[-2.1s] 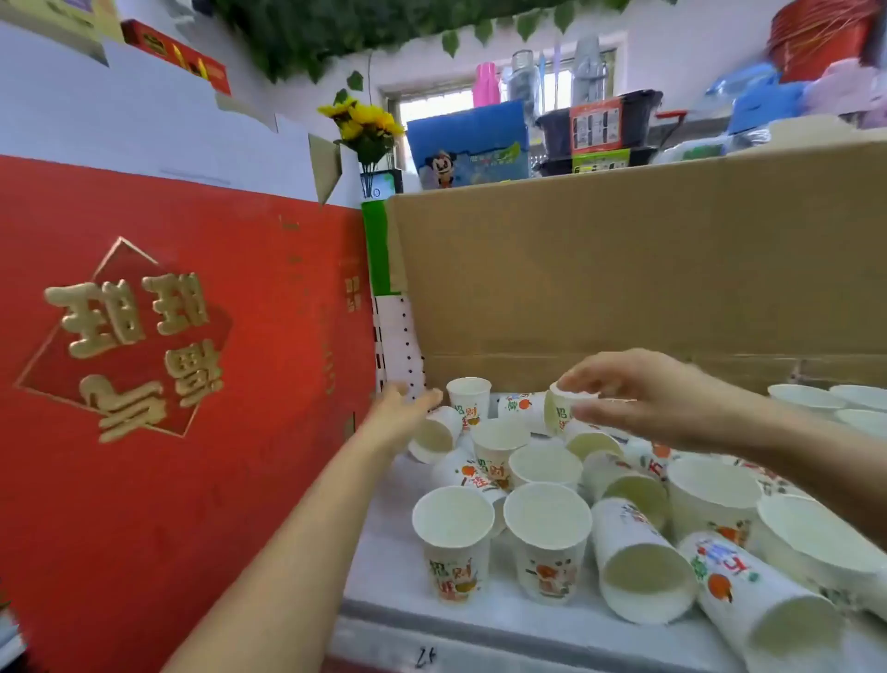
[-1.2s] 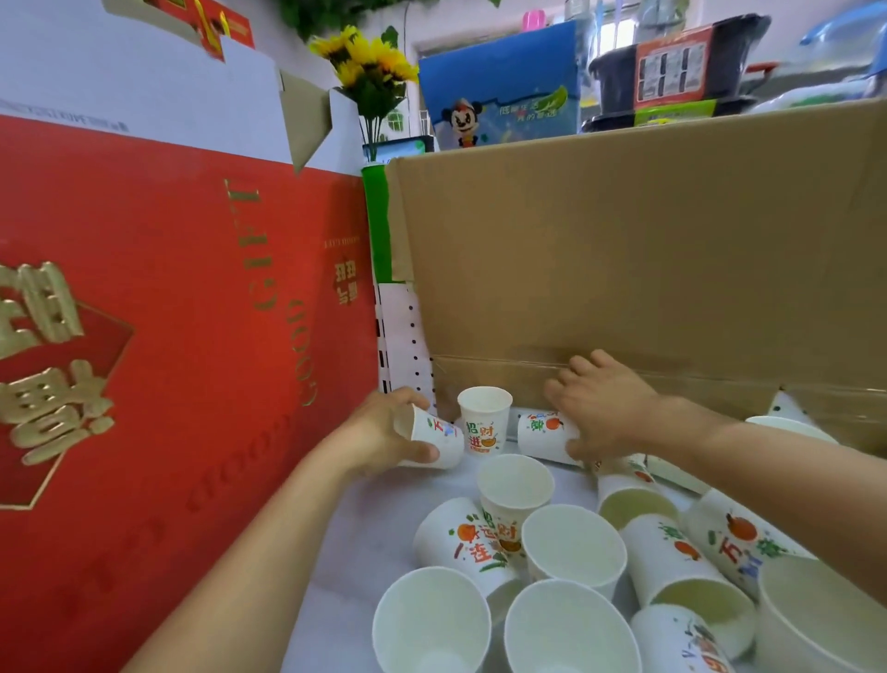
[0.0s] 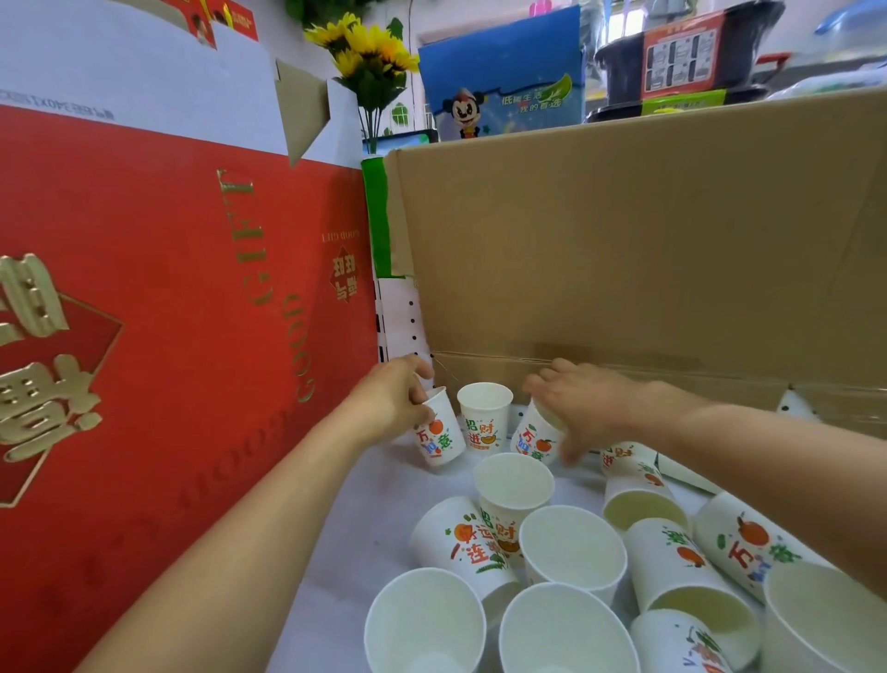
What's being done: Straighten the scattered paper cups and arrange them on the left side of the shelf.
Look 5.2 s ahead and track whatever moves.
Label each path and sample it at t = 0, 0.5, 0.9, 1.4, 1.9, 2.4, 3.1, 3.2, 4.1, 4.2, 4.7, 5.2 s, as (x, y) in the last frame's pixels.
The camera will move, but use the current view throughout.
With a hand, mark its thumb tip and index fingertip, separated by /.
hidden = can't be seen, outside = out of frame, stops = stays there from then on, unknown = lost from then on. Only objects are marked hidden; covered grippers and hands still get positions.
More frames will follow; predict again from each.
white printed paper cup: (437, 427) (432, 427) (434, 429) (424, 407) stops
white printed paper cup: hidden hidden hidden (709, 458) (693, 454) (718, 449) (715, 441) stops
white printed paper cup: (514, 495) (514, 495) (514, 495) (514, 495) (514, 495) (514, 495) (516, 497) (514, 493) (484, 460) stops
white printed paper cup: (639, 497) (639, 497) (639, 497) (639, 497) (639, 497) (639, 497) (639, 497) (644, 498) (573, 469) (573, 471) (580, 474) hidden
white printed paper cup: (464, 547) (464, 547) (464, 547) (464, 547) (464, 547) (464, 547) (464, 547) (464, 547) (464, 547) (464, 547) (464, 547) (450, 501)
white printed paper cup: (572, 554) (572, 554) (572, 554) (572, 554) (572, 554) (572, 554) (572, 554) (572, 554) (572, 554) (572, 554) (572, 554) (538, 529)
left hand: (426, 414)/(430, 376) (450, 411)/(454, 388) (460, 407)/(466, 391) (595, 418)/(607, 407) (624, 424)/(627, 418) (616, 424)/(620, 417) (549, 506)/(555, 447) (548, 495)/(545, 446) (514, 451)/(490, 408) (514, 452)/(491, 410) (474, 440)/(456, 447) (443, 486)/(452, 489)
right hand: (561, 460)/(526, 388) (543, 428)/(526, 405) (562, 418)/(544, 417) (708, 415)/(710, 421) (721, 439)/(752, 447) (718, 423)/(726, 432) (648, 506)/(642, 484) (647, 489)/(649, 477) (625, 433)/(579, 439) (622, 473)/(587, 476) (582, 475)/(555, 472) (574, 535)/(562, 542)

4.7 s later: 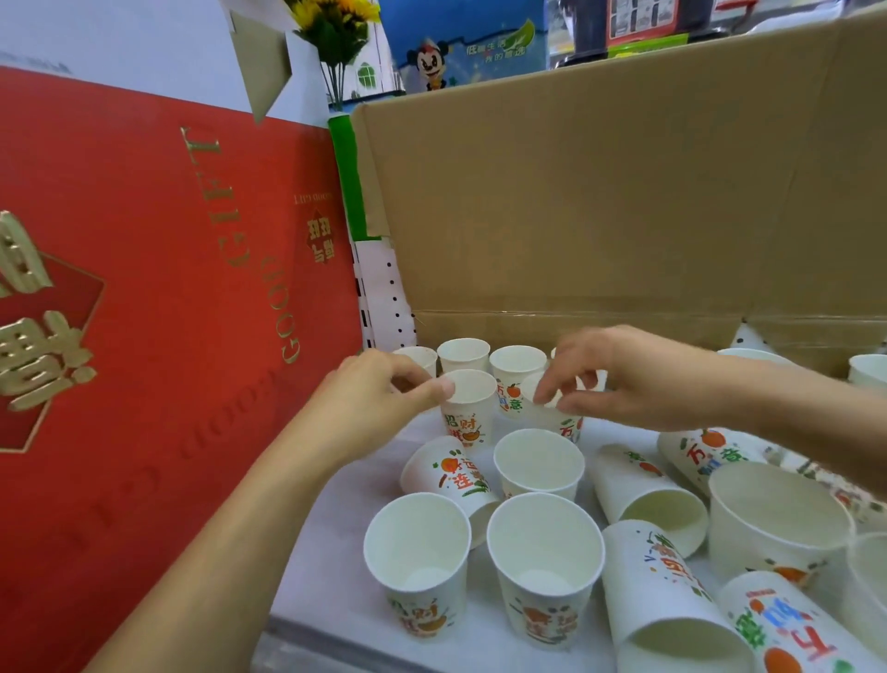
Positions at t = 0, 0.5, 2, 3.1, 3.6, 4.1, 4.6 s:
white printed paper cup: (450, 480) (435, 440) (417, 432) (417, 432) hidden hidden hidden
white printed paper cup: (539, 468) (516, 455) hidden hidden hidden (525, 459) (525, 459)
white printed paper cup: (419, 561) (419, 561) (356, 508) (369, 622) (369, 622) (369, 622) hidden
white printed paper cup: (546, 566) (546, 566) (450, 533) (422, 524) hidden hidden hidden
white printed paper cup: (665, 606) (665, 606) (665, 606) (621, 602) (600, 636) (533, 599) (478, 563)
white printed paper cup: (790, 629) (790, 629) (790, 629) (799, 655) outside (712, 640) (641, 599)
left hand: (454, 381)/(439, 391) (428, 427)/(437, 429) (396, 497)/(364, 428) (592, 525)/(619, 527) (607, 529)/(574, 506) (591, 665)/(570, 516) (642, 504)/(613, 424)
right hand: (553, 404)/(529, 404) (547, 456)/(537, 463) (423, 545)/(420, 468) (832, 611)/(805, 614) (721, 574)/(708, 530) outside/(622, 514) (723, 484)/(702, 443)

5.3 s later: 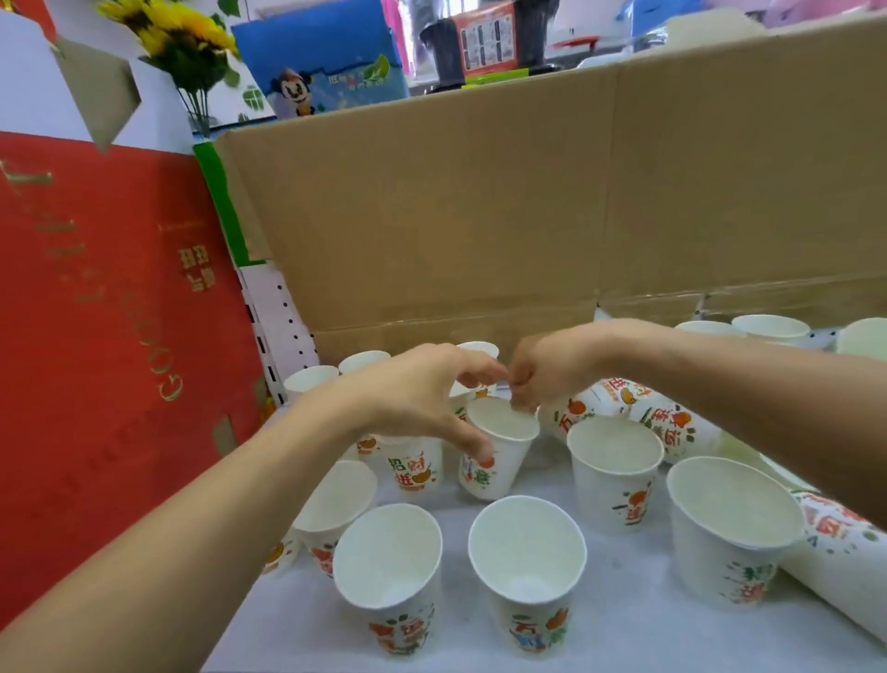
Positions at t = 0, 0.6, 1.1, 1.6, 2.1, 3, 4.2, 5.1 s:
white printed paper cup: (614, 472) (614, 472) (614, 472) (614, 472) (614, 472) (614, 472) (614, 472) (568, 477)
white printed paper cup: (732, 530) (732, 530) (732, 530) (732, 530) (732, 530) (732, 530) (732, 530) (686, 485)
white printed paper cup: (574, 413) (574, 413) (575, 410) (536, 401) (511, 408) hidden hidden hidden
white printed paper cup: (626, 397) (626, 397) (624, 389) (630, 374) (583, 392) hidden (603, 397) (603, 397)
white printed paper cup: (675, 429) (675, 429) (675, 429) (675, 429) (675, 429) (680, 435) (670, 409) (670, 409)
white printed paper cup: (794, 449) (794, 449) (794, 449) (794, 449) (794, 449) (795, 444) (750, 428) hidden
left hand: (494, 452)/(515, 371) (533, 401)/(520, 360) (592, 360)/(551, 378) (545, 363)/(534, 373) (543, 383)/(520, 381) (698, 416)/(718, 421) (656, 387)/(653, 377) (554, 492)/(598, 402)
right hand: (515, 407)/(529, 415) (605, 327)/(599, 334) (634, 367)/(675, 361) (642, 350)/(671, 356) (585, 376)/(584, 372) (783, 393)/(772, 398) (751, 409)/(723, 394) (648, 481)/(657, 397)

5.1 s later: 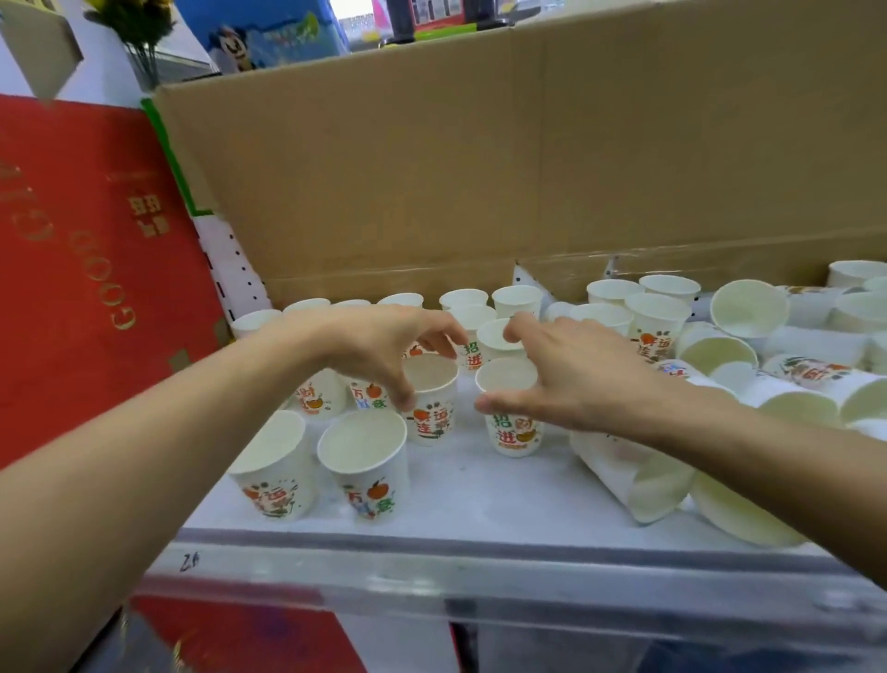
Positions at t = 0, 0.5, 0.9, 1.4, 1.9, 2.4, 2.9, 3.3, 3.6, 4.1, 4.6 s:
white printed paper cup: (631, 469) (631, 469) (633, 464) (554, 473) (557, 475) (471, 482) (490, 485) (508, 487) (524, 489) stops
white printed paper cup: (748, 500) (748, 500) (757, 491) (691, 452) (649, 462) (571, 468) (552, 465) stops
white printed paper cup: (693, 404) (693, 404) (693, 404) (693, 404) (693, 404) (693, 404) (697, 413) (662, 385) (630, 420) (595, 419) (595, 419)
white printed paper cup: (780, 411) (780, 411) (780, 411) (780, 411) (780, 411) (780, 411) (785, 417) (763, 386) (732, 405) (726, 421) (704, 413)
white printed paper cup: (876, 484) (876, 484) (876, 484) (876, 484) (876, 484) (876, 484) (876, 484) (876, 484) (876, 484) (876, 484) (850, 489)
left hand: (413, 409)/(467, 340) (608, 480)/(702, 429) (621, 502)/(613, 485) (543, 457)/(533, 469) (625, 479)/(560, 405) (523, 489)/(490, 397) (712, 397)/(700, 357) (652, 325)/(655, 331) (646, 366)/(655, 365) (661, 344)/(676, 333) (735, 402)/(729, 390)
right hand: (472, 398)/(508, 336) (706, 373)/(677, 369) (812, 546)/(701, 435) (697, 493)/(667, 394) (632, 464)/(626, 377) (548, 472)/(562, 374) (803, 400)/(776, 358) (776, 336)/(778, 350) (763, 358)/(748, 376) (742, 342)/(698, 329) outside/(780, 430)

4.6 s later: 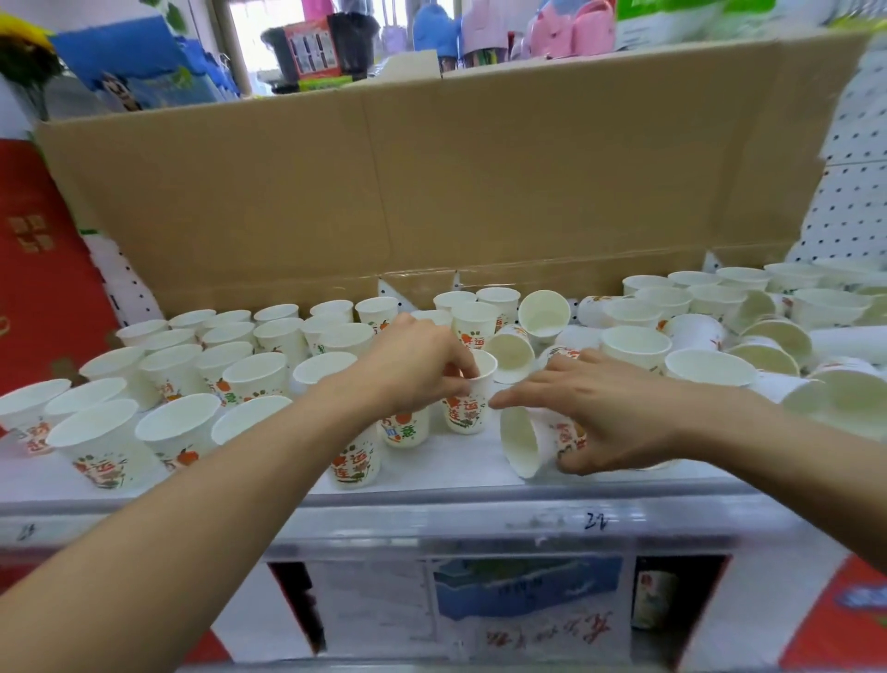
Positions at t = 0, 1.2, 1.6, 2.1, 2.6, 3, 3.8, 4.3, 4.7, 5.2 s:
white printed paper cup: (468, 391) (457, 369) stops
white printed paper cup: (541, 438) (461, 418) (443, 419) (436, 404) stops
white printed paper cup: hidden (619, 426) (535, 417) (520, 407) stops
white printed paper cup: hidden (431, 329) (431, 329) (431, 329) (431, 329) (428, 332) (445, 333) stops
left hand: (474, 379)/(479, 371) (465, 417)/(478, 398) (448, 417)/(456, 397) (468, 388)/(476, 366) (385, 282)/(395, 282) (404, 304)/(413, 301) (415, 291)/(425, 293) (426, 297)/(419, 300) (411, 309)/(423, 303) (496, 318)/(501, 300)
right hand: (554, 454)/(484, 395) (629, 416)/(599, 399) (570, 379)/(562, 404) (552, 318)/(566, 341) (526, 282)/(520, 278) (427, 331)/(420, 321) (453, 325)/(449, 327) (460, 329)/(455, 332) (464, 312)/(442, 299) (552, 326)/(523, 278)

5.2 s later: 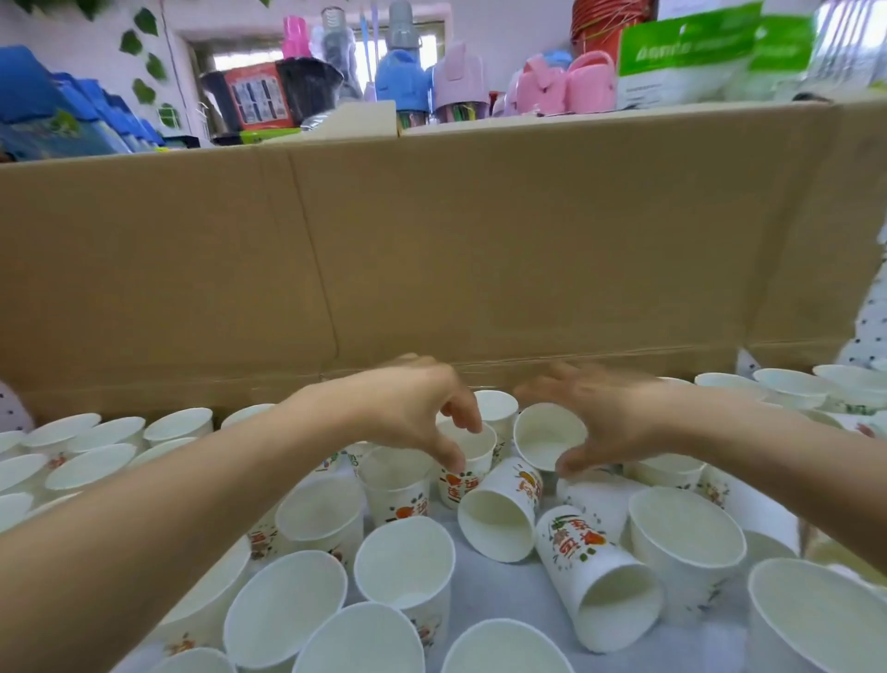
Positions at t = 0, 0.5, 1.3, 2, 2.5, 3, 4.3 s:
white printed paper cup: (549, 437) (554, 433) (551, 433) (551, 419) stops
white printed paper cup: (502, 508) (502, 508) (502, 508) (488, 502) (476, 529) (483, 520) (470, 514)
white printed paper cup: (593, 576) (593, 576) (593, 576) (588, 577) (572, 550) (565, 542) (558, 554)
white printed paper cup: (600, 498) (600, 498) (600, 498) (600, 498) (600, 498) hidden (583, 487)
left hand: (471, 464)/(479, 428) (461, 467)/(466, 453) (468, 460)/(474, 458) (514, 449)/(512, 449) (512, 471)/(511, 446) (499, 539)/(503, 480) (602, 438)/(601, 440)
right hand: (551, 470)/(509, 392) (570, 386)/(541, 399) (552, 423)/(563, 425) (591, 560)/(580, 530) (539, 479)/(525, 449) (564, 572)/(509, 454) (731, 492)/(719, 490)

